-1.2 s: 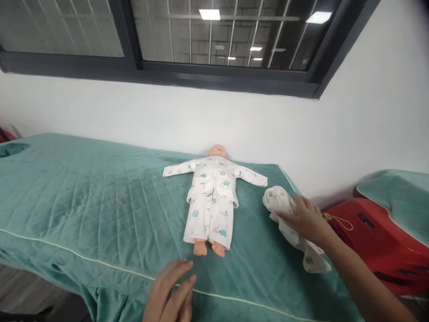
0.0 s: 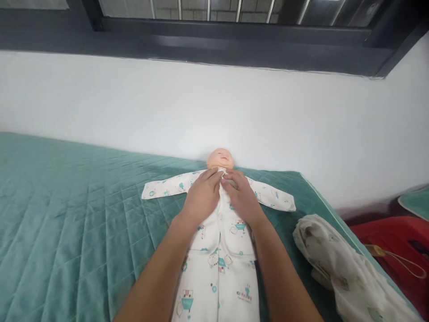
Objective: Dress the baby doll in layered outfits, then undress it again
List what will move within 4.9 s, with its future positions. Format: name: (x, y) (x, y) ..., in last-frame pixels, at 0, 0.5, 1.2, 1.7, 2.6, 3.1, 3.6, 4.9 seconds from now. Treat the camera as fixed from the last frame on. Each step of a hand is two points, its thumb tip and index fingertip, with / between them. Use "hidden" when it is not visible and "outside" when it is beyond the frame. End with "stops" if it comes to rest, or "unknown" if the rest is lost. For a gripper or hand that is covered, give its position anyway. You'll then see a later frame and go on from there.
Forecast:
white pajama top with teal print: (221, 210) (223, 212) (224, 213) (223, 214) (224, 215) (224, 215) (222, 215) (225, 219)
left hand: (217, 182)/(225, 174) (216, 186)/(228, 178) (222, 181)/(226, 180) (220, 181)/(224, 174) (221, 184)/(228, 179) (221, 183)/(228, 178) (223, 189)/(227, 194) (224, 220)/(224, 219)
right hand: (224, 181)/(222, 181) (230, 181)/(225, 174) (233, 181)/(223, 169) (231, 181)/(221, 175) (231, 181)/(226, 171) (231, 180)/(225, 177) (232, 184)/(227, 188) (235, 192)/(234, 196)

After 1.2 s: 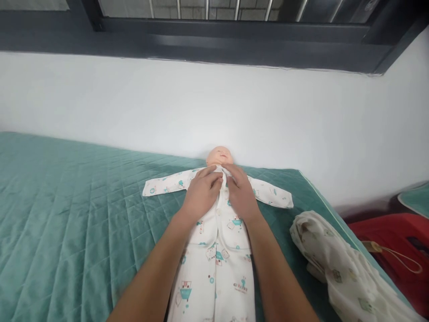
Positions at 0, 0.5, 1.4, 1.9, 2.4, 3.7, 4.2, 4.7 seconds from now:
white pajama top with teal print: (221, 208) (220, 210) (221, 210) (221, 211) (218, 210) (221, 213) (218, 216) (185, 206)
left hand: (220, 178)/(224, 177) (218, 178)/(222, 171) (219, 181)/(226, 176) (218, 181)/(226, 176) (220, 185)/(224, 191) (221, 215)/(221, 215) (222, 205)/(212, 210) (186, 177)/(185, 174)
right hand: (231, 178)/(221, 167) (229, 178)/(220, 173) (229, 178)/(224, 169) (229, 178)/(224, 175) (229, 182)/(224, 185) (232, 188)/(231, 192) (224, 200)/(226, 208) (244, 182)/(243, 175)

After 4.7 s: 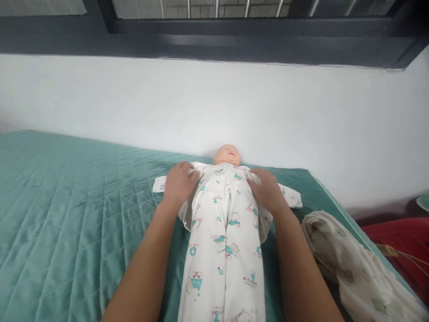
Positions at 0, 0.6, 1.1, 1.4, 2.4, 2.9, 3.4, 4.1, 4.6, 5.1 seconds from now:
baby doll: (226, 213) (226, 213) (226, 213) (226, 213) (228, 214) (230, 212) (230, 212) (217, 203) (214, 198) (203, 197)
white pajama top with teal print: (194, 201) (189, 199) (191, 209) (192, 208) (192, 209) (192, 207) (264, 203) (257, 200) (254, 201) (249, 200)
left hand: (195, 173)/(193, 171) (181, 174)/(183, 172) (187, 176)/(188, 173) (186, 176)/(189, 174) (180, 183)/(184, 169) (184, 185)/(184, 169) (262, 184)/(257, 185) (254, 184)/(257, 179) (249, 180)/(254, 177) (242, 176)/(247, 172)
right hand: (252, 179)/(251, 173) (261, 182)/(259, 170) (196, 181)/(197, 175) (194, 186)/(192, 182) (197, 180)/(193, 172) (255, 186)/(250, 176) (266, 184)/(261, 173) (271, 183)/(267, 172) (272, 184)/(268, 173) (276, 181)/(273, 176)

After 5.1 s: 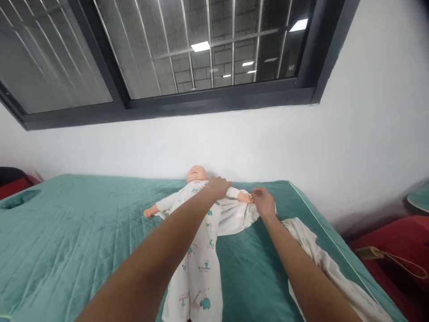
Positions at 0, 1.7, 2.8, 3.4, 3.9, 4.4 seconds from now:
baby doll: (193, 215) (206, 219) stops
white pajama top with teal print: (235, 215) (250, 221) stops
white pajama pants with teal print: (198, 264) (196, 248) (196, 272) (199, 279) (201, 260) (201, 278)
left hand: (224, 194)/(229, 190) (200, 200)/(199, 185) (195, 214)/(192, 226) (188, 235)/(187, 235) (191, 219)/(192, 219) (183, 258)/(188, 254)
right hand: (255, 195)/(253, 191) (214, 202)/(217, 191) (207, 209)/(220, 224) (223, 229)/(233, 245) (218, 235)/(223, 222) (225, 246)/(223, 243)

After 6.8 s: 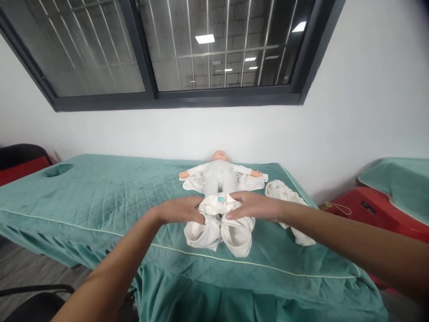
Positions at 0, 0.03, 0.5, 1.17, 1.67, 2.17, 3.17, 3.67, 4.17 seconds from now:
baby doll: (220, 176) (220, 176) (220, 176) (220, 176) (220, 176) (220, 176) (214, 173) (183, 171) (158, 173)
white pajama pants with teal print: (219, 222) (220, 219) (227, 189) (244, 200) (239, 182) (227, 193) (190, 216) stops
right hand: (228, 218)/(218, 209) (229, 215)/(220, 208) (238, 149)/(246, 165) (295, 163)/(294, 172) (289, 152)/(310, 163) (211, 142)/(228, 149) unknown

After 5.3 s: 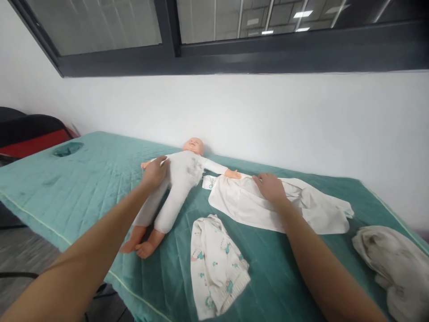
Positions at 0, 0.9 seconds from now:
baby doll: (180, 175) (176, 191)
white pajama top with teal print: (278, 204) (295, 253)
white pajama pants with teal print: (216, 266) (220, 253)
left hand: (168, 162)/(169, 161) outside/(239, 277)
right hand: (254, 178)/(258, 181) (329, 303)/(335, 305)

